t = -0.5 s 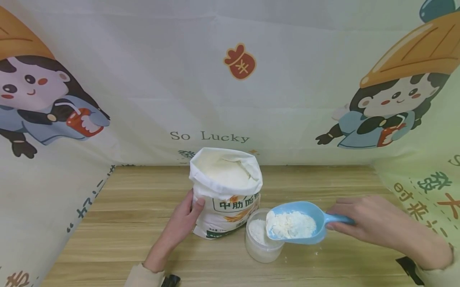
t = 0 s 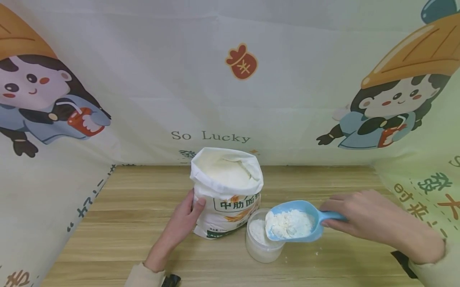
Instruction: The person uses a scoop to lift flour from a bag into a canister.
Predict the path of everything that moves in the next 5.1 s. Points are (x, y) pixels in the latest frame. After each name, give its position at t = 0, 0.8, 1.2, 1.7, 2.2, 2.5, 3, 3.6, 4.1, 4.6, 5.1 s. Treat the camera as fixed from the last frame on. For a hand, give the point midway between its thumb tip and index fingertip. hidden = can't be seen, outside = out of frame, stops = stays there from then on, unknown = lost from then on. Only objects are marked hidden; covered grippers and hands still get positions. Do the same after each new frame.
light blue plastic scoop: (302, 221) (297, 217) (294, 217) (291, 217) (289, 214) (290, 214) (295, 215) (303, 216) (305, 206) (301, 211) (299, 213)
right hand: (309, 214) (305, 210) (301, 210) (299, 209) (302, 204) (301, 207) (306, 210) (311, 213) (311, 212) (306, 216) (304, 216)

